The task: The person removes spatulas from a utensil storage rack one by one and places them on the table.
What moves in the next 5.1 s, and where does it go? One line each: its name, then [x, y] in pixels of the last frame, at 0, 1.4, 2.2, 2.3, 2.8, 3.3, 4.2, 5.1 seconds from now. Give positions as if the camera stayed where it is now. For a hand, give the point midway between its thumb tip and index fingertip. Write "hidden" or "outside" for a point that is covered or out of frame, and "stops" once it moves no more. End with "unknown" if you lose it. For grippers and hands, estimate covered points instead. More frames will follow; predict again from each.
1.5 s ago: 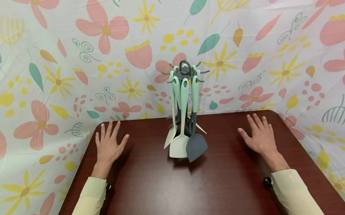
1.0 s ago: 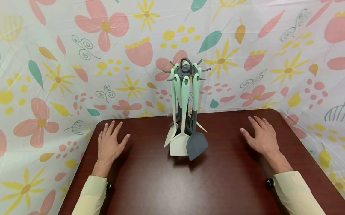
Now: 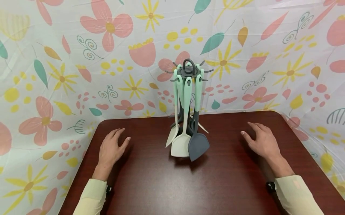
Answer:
left hand: [132, 134] [140, 134] [145, 133] [147, 133] [152, 132] [155, 131] [166, 121] [176, 115]
right hand: [251, 127] [249, 125] [242, 122] [241, 122] [236, 123] [231, 123] [222, 122] [214, 121]

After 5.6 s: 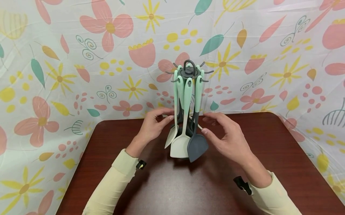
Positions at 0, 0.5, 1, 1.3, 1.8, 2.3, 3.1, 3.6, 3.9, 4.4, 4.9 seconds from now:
dark gray spatula with mint handle: [196, 121] [196, 121] [196, 121] [199, 122] [199, 122] [198, 122] [198, 122] [200, 121] [201, 121] [203, 121] [208, 123]
left hand: [180, 114] [185, 114] [187, 116] [189, 116] stops

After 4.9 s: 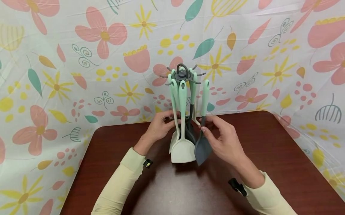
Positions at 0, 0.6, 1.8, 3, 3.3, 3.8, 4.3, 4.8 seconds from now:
dark gray spatula with mint handle: [203, 124] [210, 125] [219, 131] [222, 137] [222, 140] [220, 145] [219, 148] [219, 149]
right hand: [206, 126] [213, 127] [224, 132] [227, 139] [226, 141] [226, 146] [225, 150] [225, 151]

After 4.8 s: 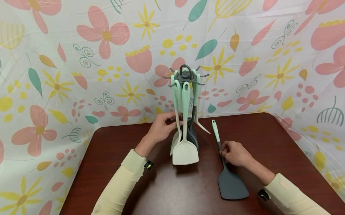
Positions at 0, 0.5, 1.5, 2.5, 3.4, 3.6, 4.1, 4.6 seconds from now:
right hand: [226, 153] [227, 154] [227, 154] [227, 153] [226, 146] [226, 143] [222, 137] [219, 130]

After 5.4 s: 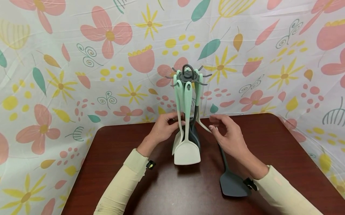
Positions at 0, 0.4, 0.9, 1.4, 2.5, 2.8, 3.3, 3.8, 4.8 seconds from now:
white spatula with mint handle: [199, 109] [199, 109] [199, 109] [199, 109] [199, 108] [199, 108] [200, 106] [201, 104] [204, 100]
right hand: [216, 123] [211, 117] [207, 112] [205, 112] [203, 110] [203, 109] [203, 109] [204, 107] [208, 105]

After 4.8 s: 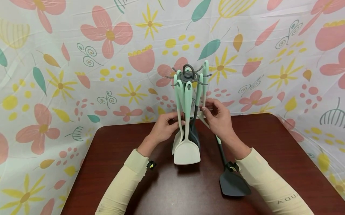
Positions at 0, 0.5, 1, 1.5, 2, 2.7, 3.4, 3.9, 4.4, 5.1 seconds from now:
white spatula with mint handle: [204, 100] [208, 100] [212, 102] [217, 106] [220, 109] [226, 115] [228, 126] [229, 135] [229, 139] [228, 149]
right hand: [208, 105] [211, 106] [214, 108] [218, 111] [223, 115] [230, 121] [232, 131] [233, 137] [234, 141] [233, 149]

